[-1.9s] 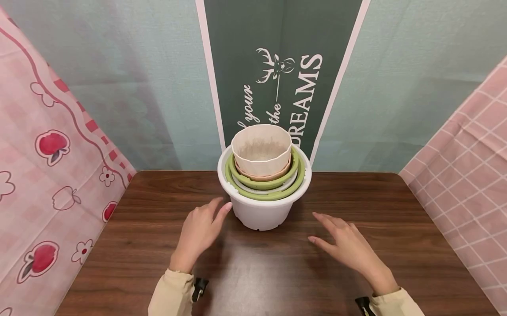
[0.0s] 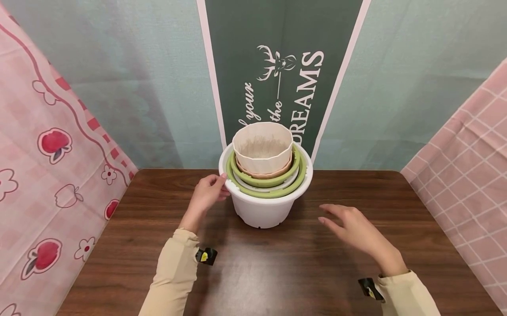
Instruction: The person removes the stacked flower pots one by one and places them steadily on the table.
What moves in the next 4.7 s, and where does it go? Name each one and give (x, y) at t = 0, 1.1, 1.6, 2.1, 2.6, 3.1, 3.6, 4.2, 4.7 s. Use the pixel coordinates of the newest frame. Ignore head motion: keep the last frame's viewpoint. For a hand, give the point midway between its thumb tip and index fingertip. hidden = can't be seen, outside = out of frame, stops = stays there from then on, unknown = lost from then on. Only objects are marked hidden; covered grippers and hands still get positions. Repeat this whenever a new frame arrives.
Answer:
right hand: (326, 216) (326, 200) (322, 188) (319, 179) (317, 170) (317, 162) (317, 155) (311, 149) (300, 143)

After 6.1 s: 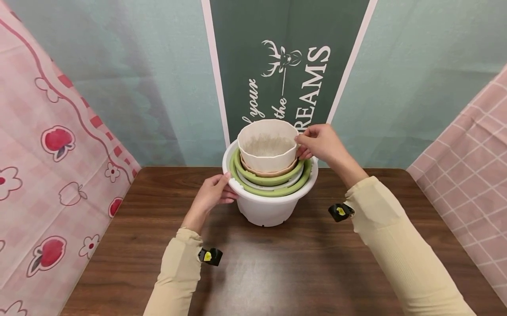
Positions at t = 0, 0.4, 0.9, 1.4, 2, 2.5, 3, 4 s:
cream ribbed flower pot: (268, 147) (269, 147) (270, 148) (269, 147) (271, 143) (272, 141) (276, 138) (283, 132)
right hand: (302, 141) (305, 143) (306, 142) (306, 143) (310, 139) (312, 135) (317, 131) (328, 122)

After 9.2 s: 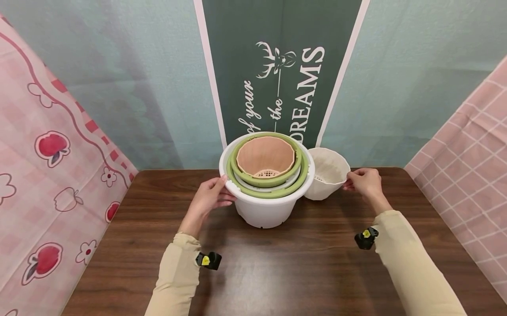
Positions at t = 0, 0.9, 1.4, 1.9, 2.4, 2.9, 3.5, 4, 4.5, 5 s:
right hand: (356, 176) (350, 174) (346, 173) (346, 171) (349, 168) (345, 163) (344, 156) (342, 153) (337, 147) (327, 145)

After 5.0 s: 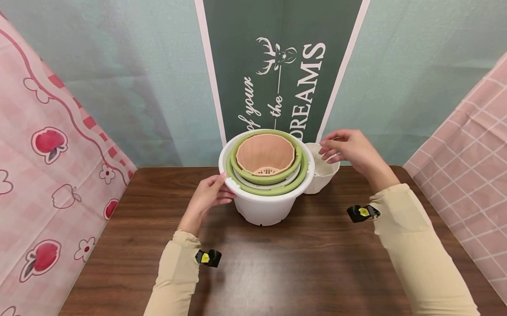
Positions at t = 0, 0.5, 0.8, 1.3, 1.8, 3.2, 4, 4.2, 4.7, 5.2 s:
right hand: (328, 142) (317, 144) (311, 146) (305, 150) (301, 152) stops

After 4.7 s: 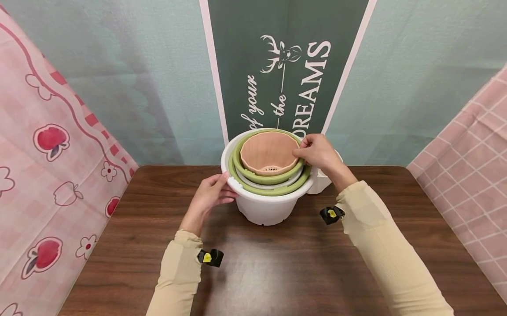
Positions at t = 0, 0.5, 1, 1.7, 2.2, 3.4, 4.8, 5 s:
right hand: (305, 152) (305, 153) (304, 153) (306, 152) (306, 152) (305, 150) (308, 142) (307, 141)

